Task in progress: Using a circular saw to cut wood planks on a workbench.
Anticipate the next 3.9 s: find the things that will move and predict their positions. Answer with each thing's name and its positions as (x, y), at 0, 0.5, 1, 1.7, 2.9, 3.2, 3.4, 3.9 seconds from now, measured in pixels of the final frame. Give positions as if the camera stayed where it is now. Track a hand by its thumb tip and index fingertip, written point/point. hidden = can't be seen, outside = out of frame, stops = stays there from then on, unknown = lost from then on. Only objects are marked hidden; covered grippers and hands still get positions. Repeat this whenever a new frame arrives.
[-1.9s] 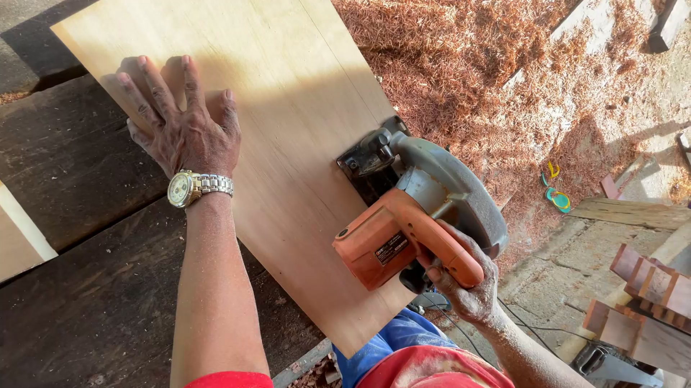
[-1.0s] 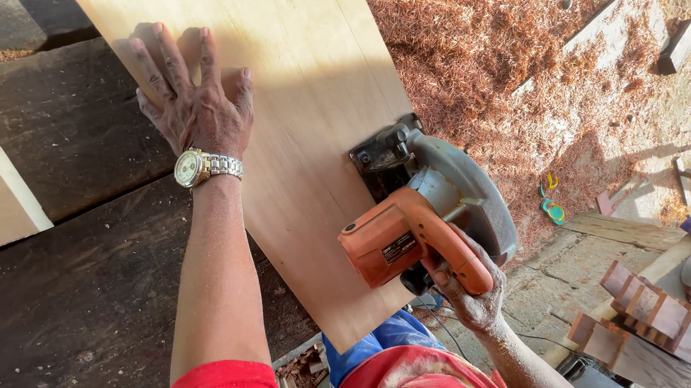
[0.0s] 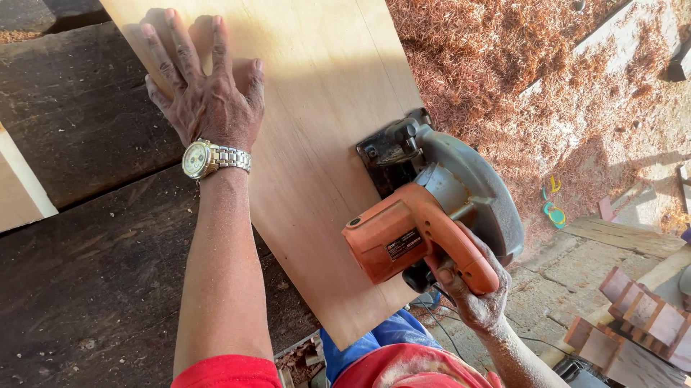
left hand: (262, 62)/(217, 16) (262, 68)/(218, 22) (264, 72)/(223, 22) (264, 77)/(222, 27) (270, 83)/(231, 39) stops

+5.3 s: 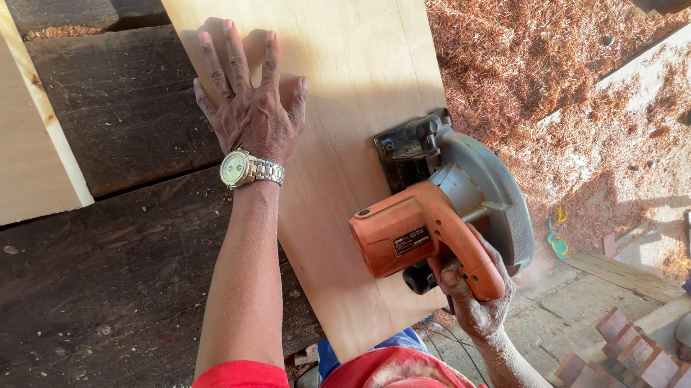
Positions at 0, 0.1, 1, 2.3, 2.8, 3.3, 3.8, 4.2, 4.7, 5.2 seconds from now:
orange and grey circular saw: (442, 207) (441, 207) (440, 204) (440, 199) (440, 196) (439, 189) (433, 188) stops
left hand: (300, 83)/(272, 38) (302, 82)/(271, 35) (304, 85)/(273, 35) (306, 87)/(276, 39) (308, 88)/(277, 39) (310, 88)/(278, 41) (308, 94)/(278, 46) (306, 97)/(279, 50) (308, 95)/(279, 49) (313, 97)/(281, 52)
right hand: (448, 273)/(468, 232) (447, 273)/(467, 232) (446, 269)/(467, 229) (445, 265)/(468, 225) (449, 260)/(466, 225) (450, 255)/(466, 214) (446, 256)/(454, 215) (445, 255)/(457, 210) stops

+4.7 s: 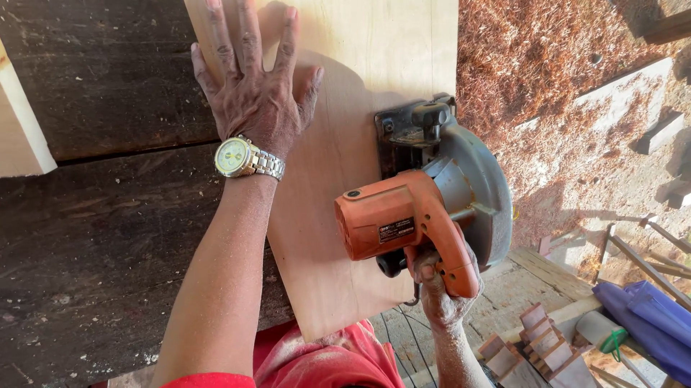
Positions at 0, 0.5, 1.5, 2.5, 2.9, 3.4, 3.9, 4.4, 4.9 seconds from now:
orange and grey circular saw: (426, 196) (427, 197) (429, 192) (428, 184) (427, 182) (427, 178) (427, 175) stops
left hand: (317, 70)/(293, 8) (321, 74)/(296, 13) (323, 76)/(300, 21) (324, 77)/(300, 16) (323, 78)/(300, 15) (325, 78)/(300, 17) stops
right hand: (429, 270)/(447, 227) (428, 269)/(449, 226) (432, 264)/(454, 225) (430, 257)/(451, 217) (430, 252)/(452, 216) (430, 249)/(451, 215) (430, 245)/(450, 216) stops

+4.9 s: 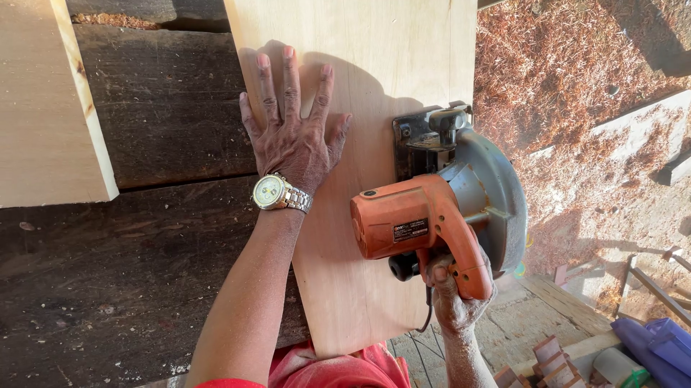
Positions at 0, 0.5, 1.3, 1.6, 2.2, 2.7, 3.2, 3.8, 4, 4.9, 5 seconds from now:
orange and grey circular saw: (439, 200) (439, 201) (439, 195) (440, 193) (439, 188) (440, 185) (440, 184) (440, 179) (440, 178) (441, 170) (441, 169)
left hand: (348, 117)/(329, 67) (348, 118)/(329, 69) (348, 118)/(329, 69) (347, 117)/(329, 69) (345, 115)/(333, 68) (344, 114)/(333, 68) (339, 112)/(331, 68) (339, 112)/(332, 69) (338, 111)/(331, 68) stops
right hand: (441, 268)/(459, 241) (442, 269)/(459, 239) (442, 263)/(459, 235) (442, 260)/(459, 233) (441, 257)/(459, 230) (441, 254)/(459, 227) (441, 252)/(459, 226) (442, 248)/(459, 222) (442, 246)/(459, 222) (442, 238)/(462, 213) (443, 237)/(462, 211)

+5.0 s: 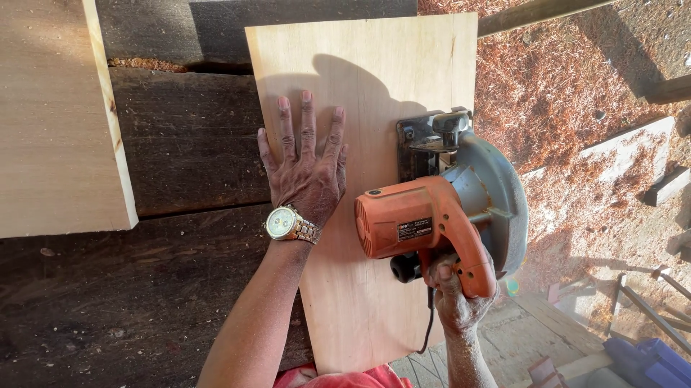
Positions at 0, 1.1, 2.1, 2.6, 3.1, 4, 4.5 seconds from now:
orange and grey circular saw: (442, 202) (445, 193) (447, 184) (446, 179) (446, 175) (449, 166) (448, 163)
right hand: (445, 267)/(462, 242) (448, 258)/(462, 234) (447, 249)/(464, 222) (445, 245)/(465, 215) (444, 241)/(461, 212) (445, 231)/(461, 204) (443, 227)/(457, 204)

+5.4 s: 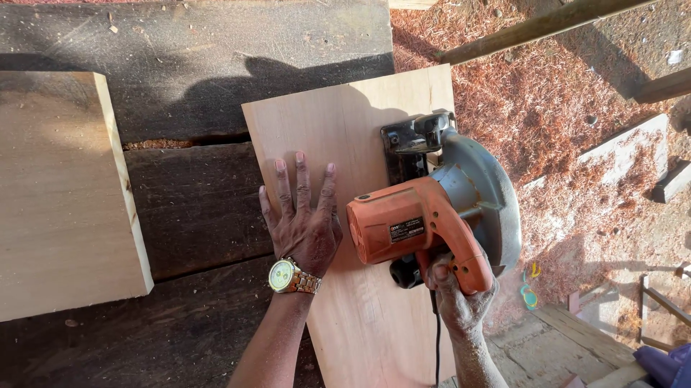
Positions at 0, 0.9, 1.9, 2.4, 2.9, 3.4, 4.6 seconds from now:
orange and grey circular saw: (434, 202) (435, 201) (435, 197) (435, 195) (437, 192) (435, 189) (437, 179)
right hand: (442, 267)/(452, 233) (444, 268)/(453, 236) (444, 263)/(452, 232) (444, 259)/(453, 230) (444, 256)/(447, 239) (440, 251)/(452, 224) (443, 243)/(454, 214)

